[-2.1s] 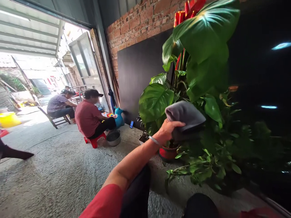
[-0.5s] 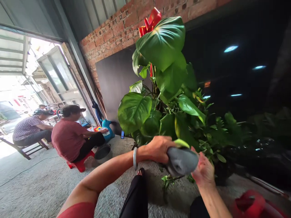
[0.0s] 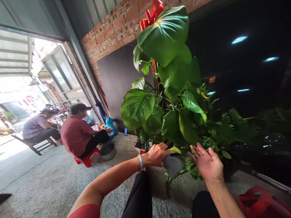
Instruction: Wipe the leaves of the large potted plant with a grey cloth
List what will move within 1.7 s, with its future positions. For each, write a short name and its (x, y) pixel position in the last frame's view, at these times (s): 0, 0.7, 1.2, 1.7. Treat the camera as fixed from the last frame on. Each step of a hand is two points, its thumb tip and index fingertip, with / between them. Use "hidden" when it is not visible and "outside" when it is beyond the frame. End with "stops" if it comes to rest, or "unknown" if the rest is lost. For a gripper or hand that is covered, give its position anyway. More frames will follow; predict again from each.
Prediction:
grey cloth with yellow-green underside: (174, 163) (165, 153) (158, 164) (157, 164)
left hand: (166, 162)/(169, 159) (157, 152)/(157, 148) (151, 165)/(154, 160) (151, 165)/(153, 161)

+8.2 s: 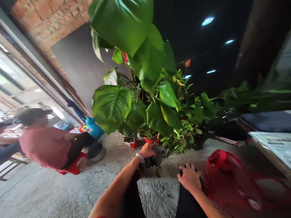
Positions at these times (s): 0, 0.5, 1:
grey cloth with yellow-green underside: (158, 154) (162, 150) hidden
left hand: (155, 153)/(157, 145) (157, 147)/(160, 142) unknown

